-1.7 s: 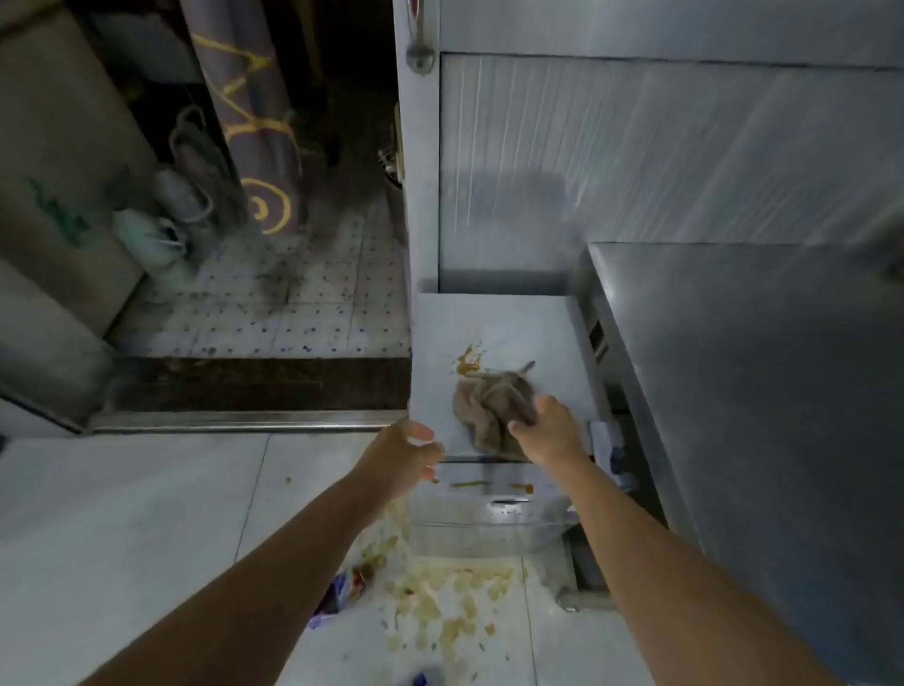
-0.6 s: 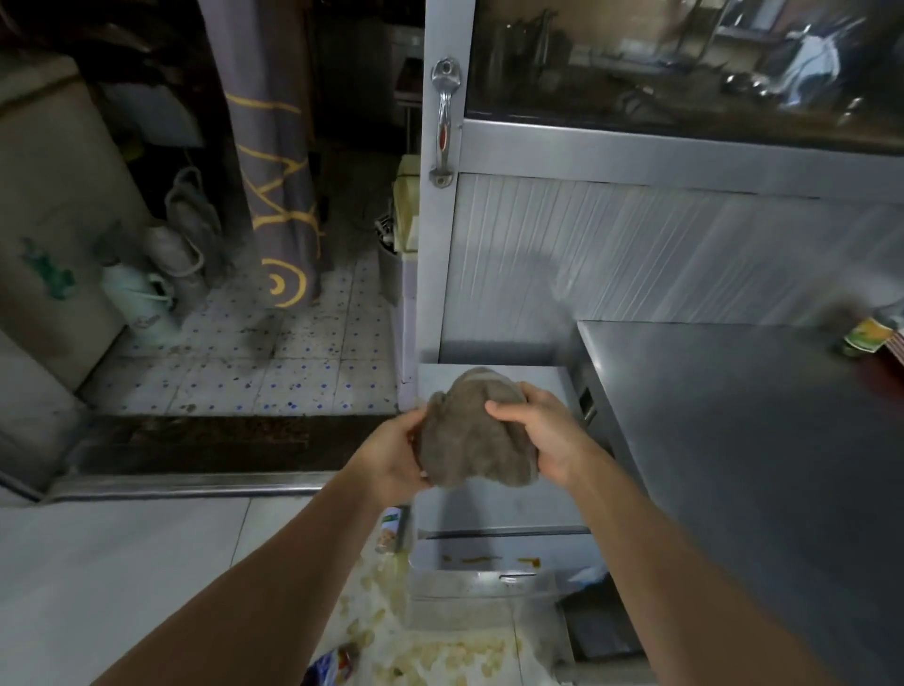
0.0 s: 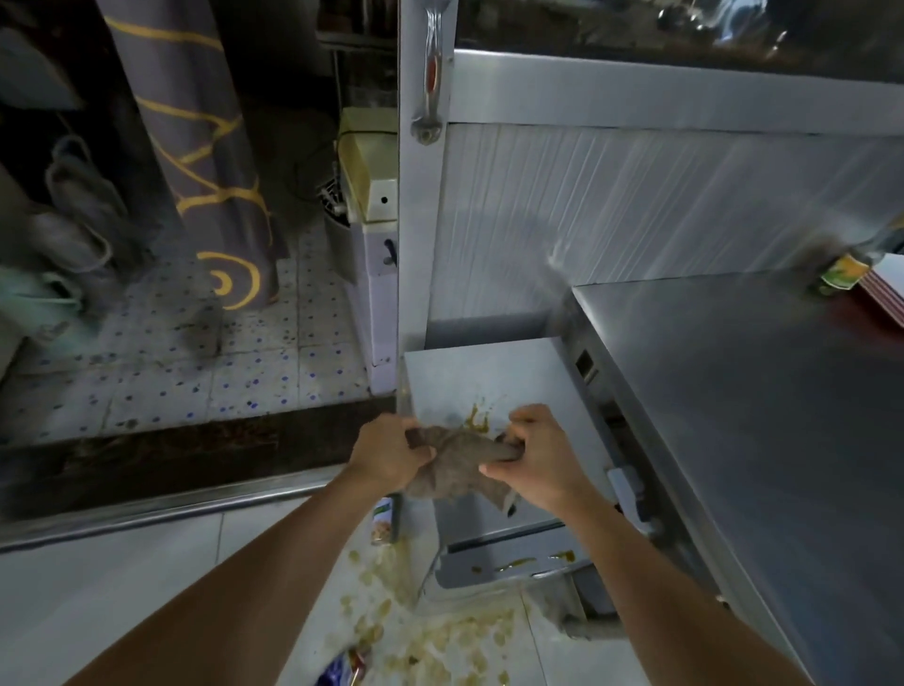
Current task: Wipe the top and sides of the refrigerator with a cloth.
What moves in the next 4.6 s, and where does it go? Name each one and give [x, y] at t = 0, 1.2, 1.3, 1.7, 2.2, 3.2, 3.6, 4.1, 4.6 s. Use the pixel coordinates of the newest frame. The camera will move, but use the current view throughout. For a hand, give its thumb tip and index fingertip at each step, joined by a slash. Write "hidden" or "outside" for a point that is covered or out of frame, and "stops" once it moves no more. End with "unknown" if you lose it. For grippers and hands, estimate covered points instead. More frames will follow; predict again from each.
gray-brown cleaning cloth: [463, 463] [489, 413] [526, 401] [463, 433] [450, 436] [577, 464] [506, 523] [477, 538] [457, 504]
left hand: [432, 449]/[425, 439] [426, 443]/[426, 404] [425, 447]/[424, 404] [428, 461]/[414, 404] [420, 466]/[411, 411] [448, 499]/[446, 450] [429, 539]/[446, 480] [422, 548]/[443, 489] [424, 492]/[419, 452]
right hand: [483, 468]/[501, 457] [487, 429]/[478, 398] [515, 413]/[514, 382] [462, 461]/[452, 431] [453, 453]/[439, 430] [575, 485]/[574, 447] [483, 574]/[497, 520] [475, 581]/[472, 544] [439, 551]/[440, 502]

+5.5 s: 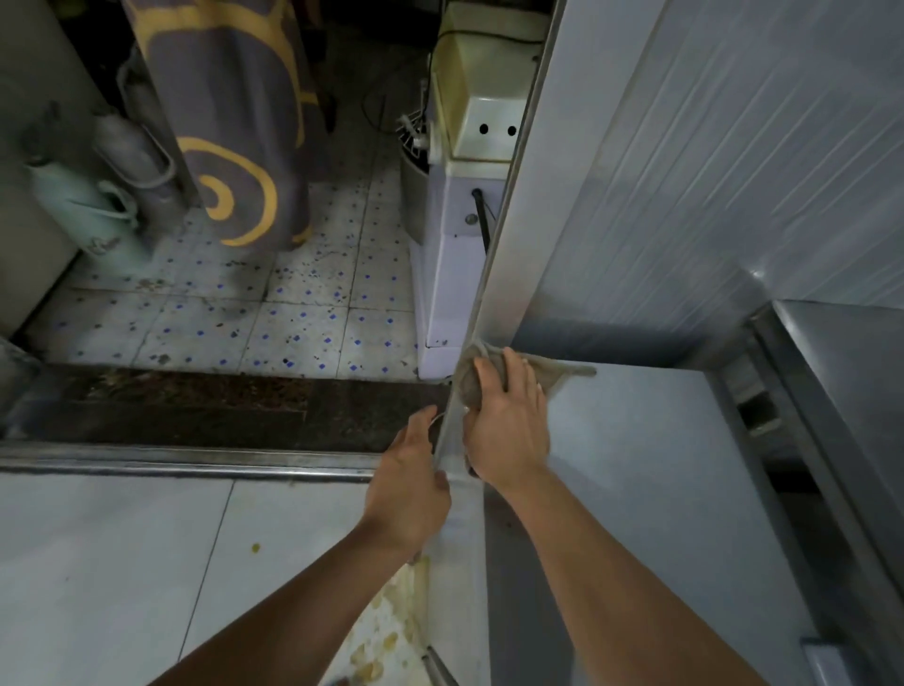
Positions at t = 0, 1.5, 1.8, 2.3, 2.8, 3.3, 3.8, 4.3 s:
gray-brown cleaning cloth: [500, 385] [703, 392] [730, 469] [715, 441] [704, 455] [660, 459] [517, 411] [517, 595]
left hand: [435, 467]/[432, 400] [492, 434]/[494, 378] [501, 450]/[508, 392] [539, 486]/[546, 421] [515, 530]/[501, 449] [505, 565]/[489, 481] [469, 585]/[444, 495] [458, 617]/[444, 521]
right hand: [471, 406]/[482, 352] [691, 391]/[702, 360] [713, 484]/[741, 444] [686, 446]/[708, 406] [688, 460]/[713, 419] [637, 460]/[659, 418] [477, 430]/[475, 386] [488, 675]/[464, 610]

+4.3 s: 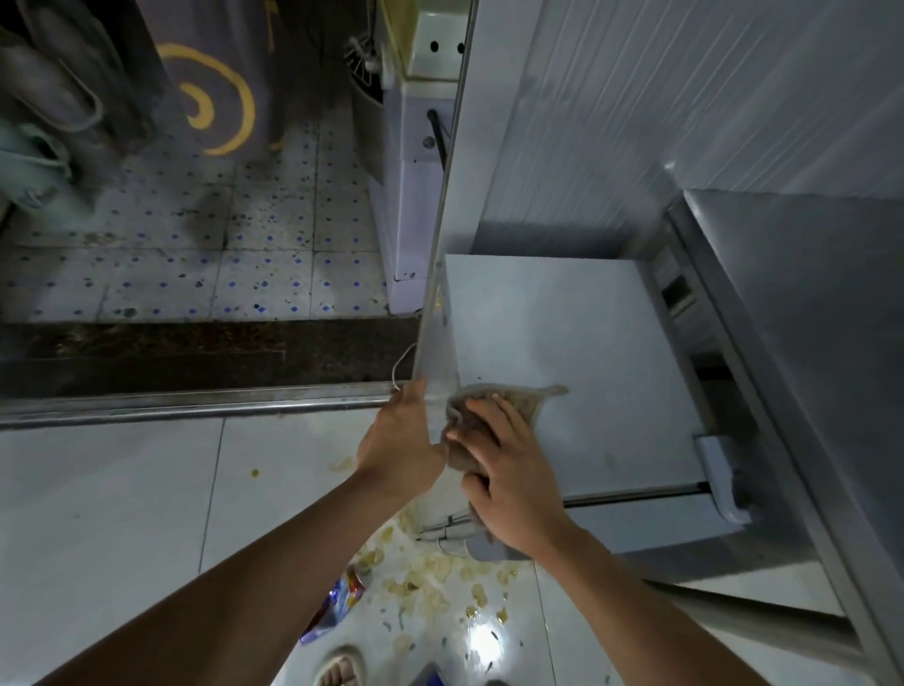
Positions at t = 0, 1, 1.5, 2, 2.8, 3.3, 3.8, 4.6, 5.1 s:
gray-brown cleaning cloth: [487, 420] [681, 429] [695, 446] [698, 461] [679, 443] [575, 463] [529, 462] [492, 504] [684, 506]
left hand: [444, 439]/[428, 378] [491, 469]/[484, 410] [493, 471]/[477, 407] [493, 491]/[480, 425] [491, 490]/[485, 429] [476, 497]/[471, 438] [456, 511]/[459, 451] [424, 545]/[422, 475] [507, 564]/[497, 494]
right hand: [469, 473]/[449, 435] [659, 455]/[687, 406] [676, 467]/[697, 418] [682, 462]/[705, 422] [657, 449]/[682, 406] [552, 495]/[541, 440] [495, 498]/[511, 429] [460, 553]/[456, 503] [664, 521]/[679, 483]

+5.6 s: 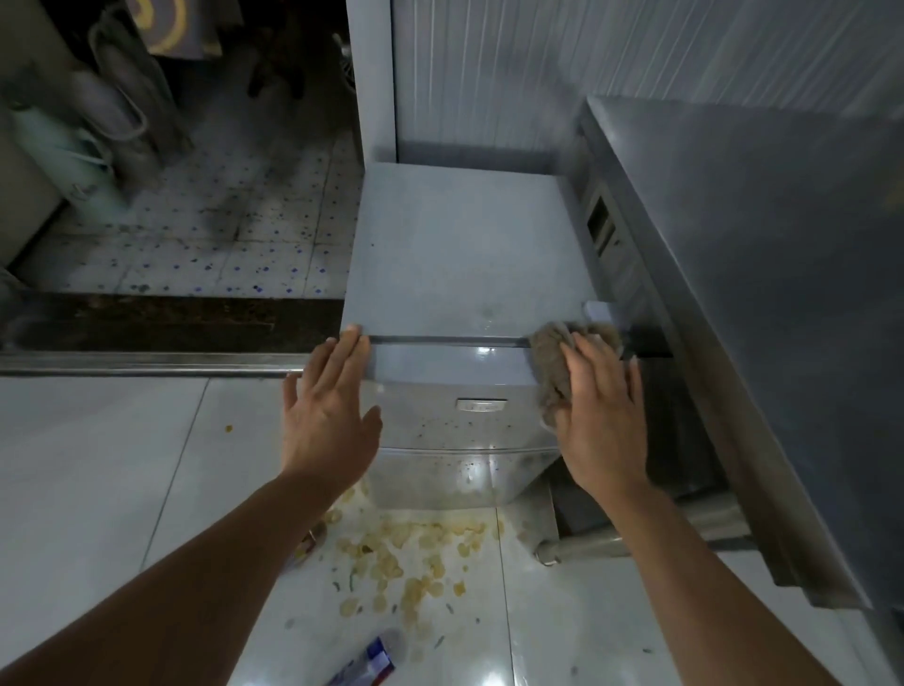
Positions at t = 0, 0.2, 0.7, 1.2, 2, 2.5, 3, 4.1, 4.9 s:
gray-brown cleaning cloth: [573, 361] [572, 362] [550, 376] [609, 384] [517, 407] [542, 407] [450, 404] [412, 422] [450, 422]
left hand: [378, 406]/[362, 333] [374, 402]/[360, 337] [379, 391]/[370, 349] [361, 385]/[365, 350] [351, 403]/[334, 384] [345, 414]/[334, 387] [323, 428]/[290, 394] [353, 432]/[333, 399] [379, 421]/[346, 398]
right hand: [549, 406]/[565, 341] [554, 384]/[567, 341] [541, 399]/[559, 349] [595, 396]/[630, 372] [487, 415]/[523, 388] [516, 410]/[554, 392] [431, 413]/[445, 387] [405, 442]/[397, 423] [439, 427]/[442, 414]

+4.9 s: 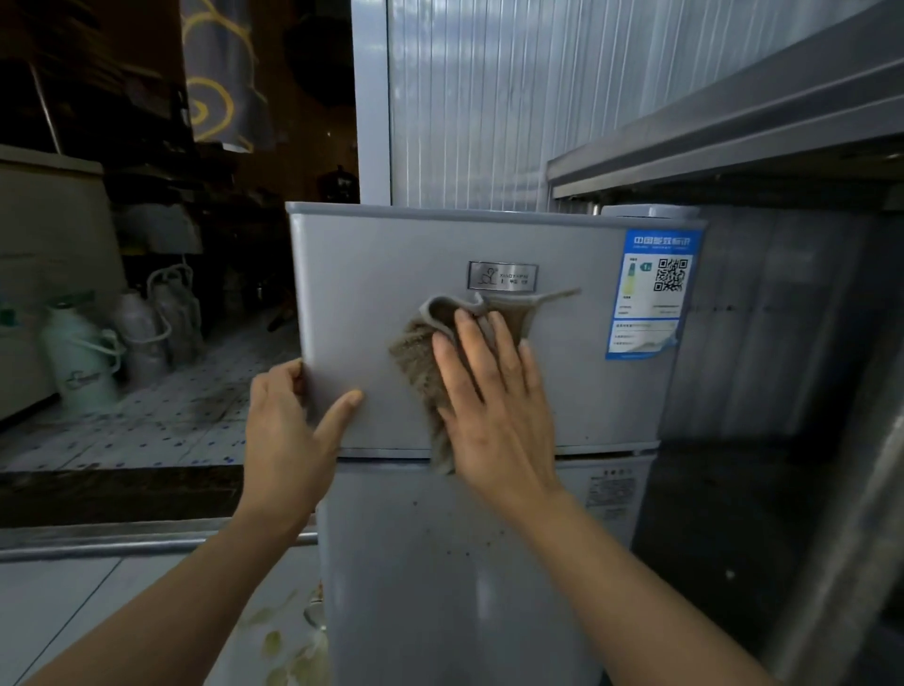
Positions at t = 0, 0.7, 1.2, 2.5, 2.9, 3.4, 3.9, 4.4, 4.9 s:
gray-brown cleaning cloth: [460, 361] [491, 404] [654, 336] [559, 454] [454, 461] [424, 465] [336, 463] [355, 535] [452, 492]
left hand: [355, 387]/[310, 360] [356, 387]/[309, 357] [356, 402]/[315, 378] [324, 438]/[322, 435] [313, 441]/[322, 429] [258, 448]/[284, 423] [237, 491]/[256, 472] [255, 506]/[274, 487] [289, 472]/[317, 469]
right hand: [445, 392]/[446, 325] [439, 433]/[488, 376] [641, 333]/[705, 305] [522, 473]/[535, 439] [457, 471]/[436, 444] [426, 476]/[402, 441] [322, 495]/[307, 468] [370, 562]/[319, 523] [443, 496]/[422, 456]

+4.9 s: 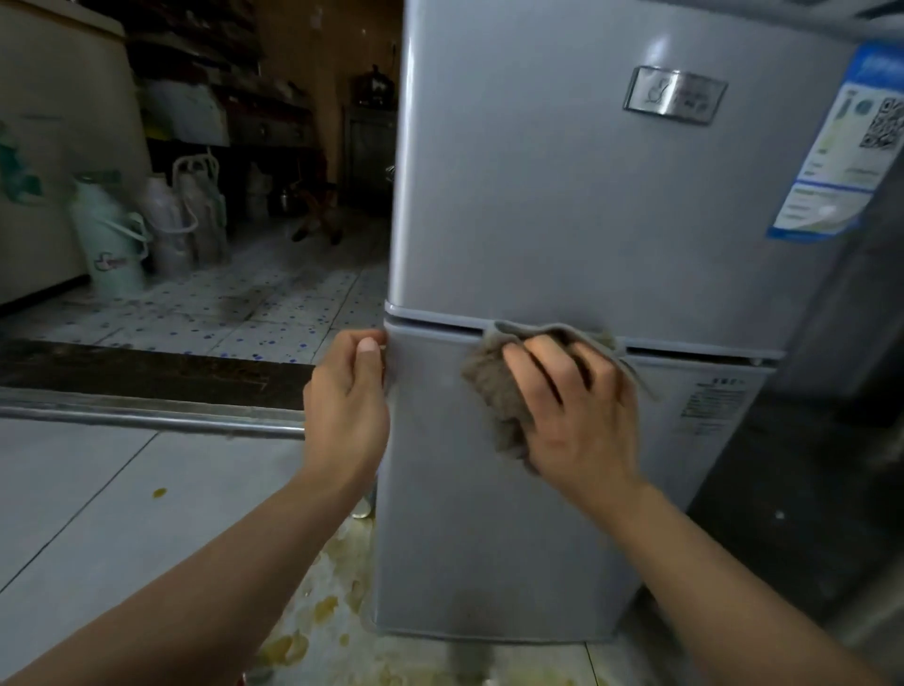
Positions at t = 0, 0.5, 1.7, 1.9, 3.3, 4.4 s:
gray-brown cleaning cloth: [542, 379] [599, 399] [548, 490] [551, 471] [425, 432] [477, 558]
left hand: [362, 335]/[391, 337] [415, 340]/[395, 342] [404, 431]/[383, 416] [404, 430]/[383, 417] [329, 512]/[344, 493] [410, 510]/[381, 481]
right hand: [526, 385]/[515, 334] [555, 411]/[591, 363] [506, 514]/[514, 466] [515, 494]/[508, 441] [403, 468]/[375, 424] [491, 578]/[455, 553]

